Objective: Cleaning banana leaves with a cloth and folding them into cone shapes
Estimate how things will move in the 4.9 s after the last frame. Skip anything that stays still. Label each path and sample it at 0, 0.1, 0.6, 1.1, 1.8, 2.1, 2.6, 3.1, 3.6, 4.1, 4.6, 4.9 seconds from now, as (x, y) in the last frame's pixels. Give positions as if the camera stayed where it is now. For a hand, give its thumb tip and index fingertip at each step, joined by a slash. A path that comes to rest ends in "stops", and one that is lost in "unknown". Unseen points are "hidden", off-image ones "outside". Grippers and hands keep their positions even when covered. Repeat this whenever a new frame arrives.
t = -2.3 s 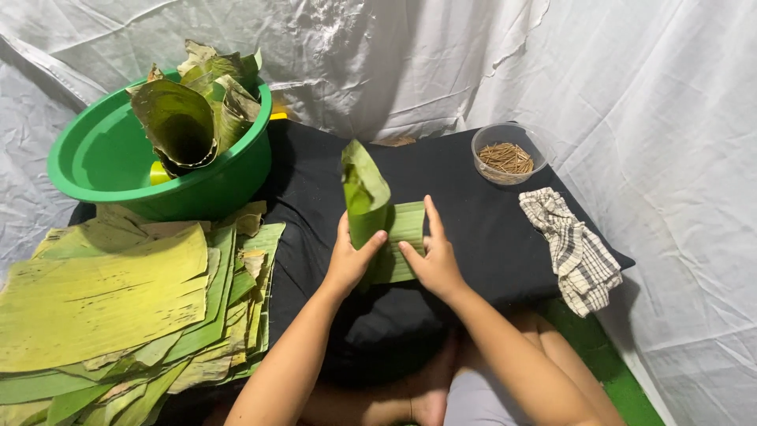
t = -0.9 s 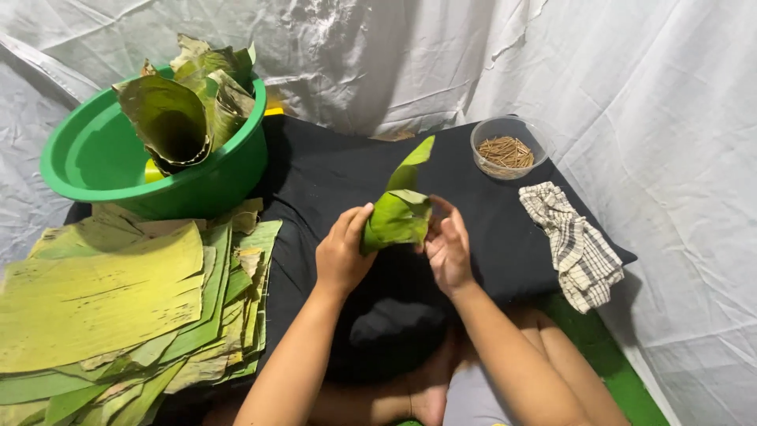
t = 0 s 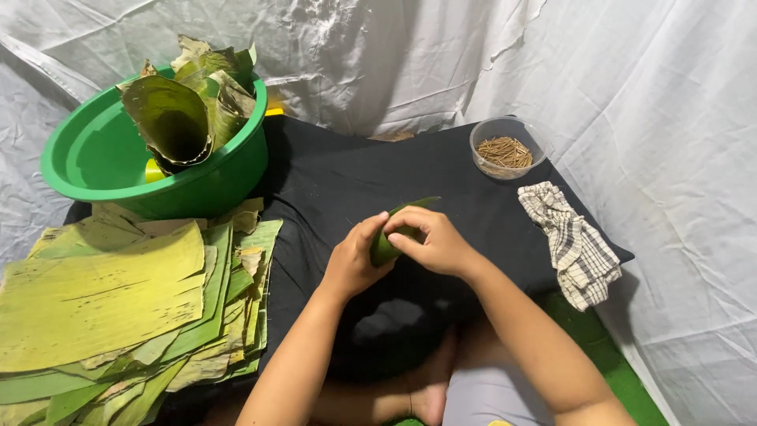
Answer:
green banana leaf strip with a split, ragged end: (388, 240) (391, 238) (394, 235) (406, 221) (374, 218) (380, 218) (406, 208) (398, 217) (386, 226) (376, 197) (374, 215) (384, 231)
left hand: (391, 259)/(384, 216) (388, 265)/(379, 213) (390, 260)/(368, 201) (388, 245)/(378, 240) (350, 226)/(345, 216) (372, 246)/(377, 238) (390, 268)/(384, 223) (392, 260)/(382, 230) (357, 223)/(360, 203) (370, 233)/(363, 209) (362, 231)/(356, 212) (359, 216)/(342, 204)
right hand: (392, 239)/(387, 236) (401, 241)/(387, 223) (415, 261)/(411, 211) (439, 202)/(436, 190) (431, 244)/(425, 243) (430, 246)/(417, 243) (416, 259)/(408, 265) (418, 263)/(419, 265) (413, 238)/(411, 233) (371, 256)/(370, 245) (417, 234)/(416, 216) (419, 233)/(418, 226)

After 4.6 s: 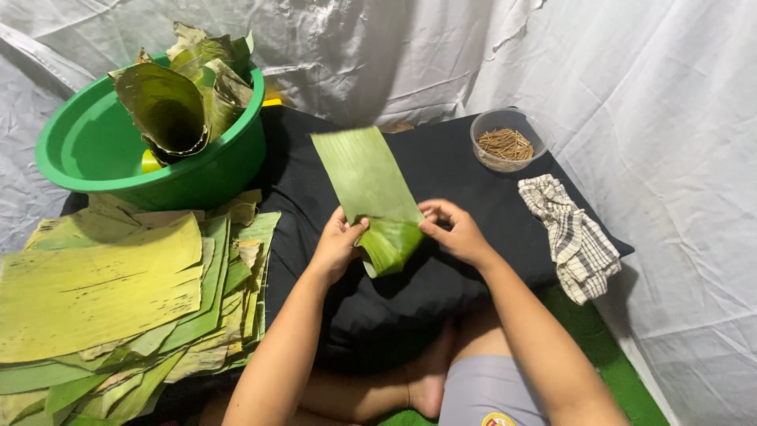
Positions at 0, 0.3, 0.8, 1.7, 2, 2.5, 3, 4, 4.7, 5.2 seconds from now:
green banana leaf strip with a split, ragged end: (376, 207) (386, 222) (385, 224) (380, 214) (385, 205) (388, 210) (388, 207) (388, 200) (392, 210) (396, 213)
left hand: (364, 223)/(358, 203) (361, 207)/(344, 196) (362, 220)/(359, 217) (367, 222)/(368, 213) (379, 225)/(368, 200) (368, 233)/(346, 193) (359, 230)/(365, 213) (373, 223)/(373, 210) (373, 227)/(374, 213) (369, 233)/(361, 227)
right hand: (420, 226)/(419, 208) (422, 225)/(421, 218) (428, 224)/(427, 213) (386, 258)/(394, 246) (389, 248)/(396, 243) (426, 235)/(424, 215) (426, 229)/(420, 223) (426, 230)/(418, 210) (426, 236)/(411, 226) (429, 247)/(412, 227)

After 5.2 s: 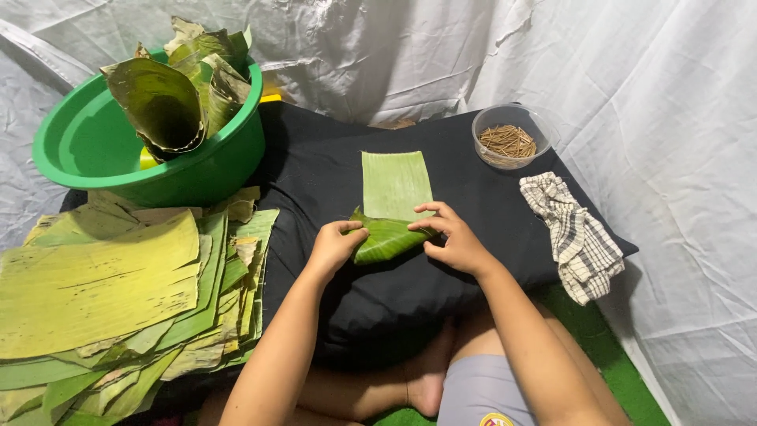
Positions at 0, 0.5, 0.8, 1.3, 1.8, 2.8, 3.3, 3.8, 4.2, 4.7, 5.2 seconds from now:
left hand: (367, 233)/(359, 227) (345, 238)/(370, 217) (359, 234)/(370, 216) (369, 242)/(384, 219) (367, 236)/(370, 231) (357, 228)/(339, 194) (377, 234)/(350, 210) (370, 226)/(367, 211) (352, 211)/(340, 197) (351, 258)/(344, 217) (363, 240)/(366, 231)
right hand: (426, 246)/(410, 227) (426, 228)/(422, 216) (434, 216)/(426, 210) (436, 215)/(430, 207) (423, 244)/(420, 209) (425, 221)/(418, 212) (425, 215)/(419, 212) (418, 238)/(419, 213) (415, 233)/(417, 221) (424, 216)/(419, 210) (424, 215)/(424, 201)

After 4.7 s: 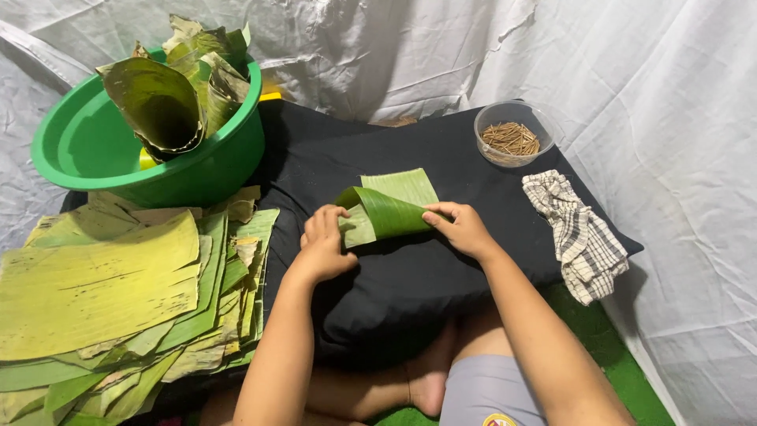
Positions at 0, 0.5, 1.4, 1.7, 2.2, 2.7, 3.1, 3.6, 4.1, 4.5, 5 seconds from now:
green banana leaf strip with a split, ragged end: (387, 209) (393, 211) (390, 205) (395, 214) (403, 220) (412, 209) (395, 214) (391, 214) (391, 216) stops
left hand: (352, 258)/(346, 217) (365, 239)/(368, 230) (373, 233)/(375, 242) (382, 237)/(376, 238) (370, 236)/(370, 231) (371, 225)/(376, 233) (384, 242)/(380, 222) (382, 244)/(371, 247) (390, 254)/(379, 241) (385, 242)/(376, 236) (373, 244)/(375, 252)
right hand: (426, 215)/(421, 209) (426, 214)/(426, 200) (426, 223)/(431, 211) (423, 232)/(422, 227) (421, 249)/(416, 237) (400, 258)/(388, 240) (405, 239)/(401, 209) (415, 228)/(405, 221) (409, 234)/(409, 208) (429, 223)/(422, 215) (430, 224)/(409, 201)

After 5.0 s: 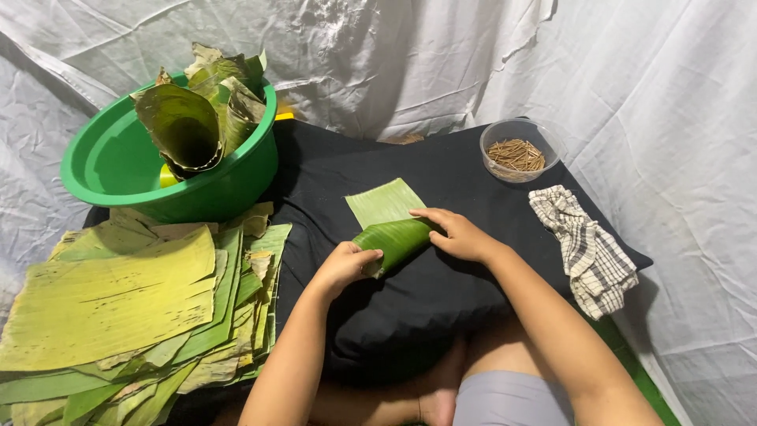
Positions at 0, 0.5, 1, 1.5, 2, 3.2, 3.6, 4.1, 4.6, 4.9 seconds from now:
green banana leaf strip with a split, ragged end: (390, 228) (385, 222) (380, 226) (381, 226) (382, 230) (322, 202) (329, 199) (330, 188) (369, 193) (354, 188)
left hand: (378, 255)/(380, 262) (368, 235)/(363, 245) (354, 236)/(347, 245) (362, 232)/(345, 216) (360, 231)/(344, 220) (359, 214)/(332, 205) (361, 217)/(323, 203) (358, 224)/(326, 204) (389, 227)/(348, 195) (378, 218)/(336, 189)
right hand: (434, 235)/(413, 212) (424, 239)/(418, 219) (411, 246)/(405, 214) (412, 244)/(408, 224) (410, 240)/(409, 216) (368, 234)/(371, 214) (369, 240)/(374, 233) (355, 259)/(370, 236) (386, 231)/(399, 227) (384, 245)/(382, 221)

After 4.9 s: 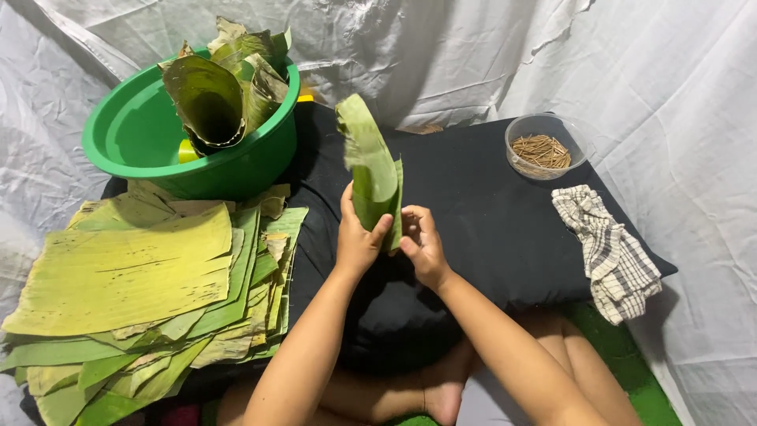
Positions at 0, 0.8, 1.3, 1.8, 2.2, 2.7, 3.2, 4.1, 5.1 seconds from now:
green banana leaf strip with a split, ragged end: (374, 178) (349, 184) (346, 190) (328, 200) (167, 244) (149, 261) (130, 268) (137, 275) (137, 275)
smooth rectangular green banana leaf: hidden hidden hidden hidden hidden hidden (217, 278) (186, 276) (442, 256)
left hand: (397, 208)/(355, 177) (323, 196)/(300, 204) (289, 206)/(288, 209) (266, 226)/(265, 224) (44, 283)/(3, 291) (212, 302)/(189, 254) (185, 282)/(215, 253) (221, 302)/(227, 259) (367, 305)/(358, 292)
right hand: (402, 237)/(400, 212) (427, 227)/(433, 203) (440, 222)/(442, 206) (427, 212)/(427, 200) (255, 247)/(262, 245) (229, 255)/(225, 243) (243, 256)/(232, 249) (259, 254)/(253, 245) (550, 231)/(547, 217)

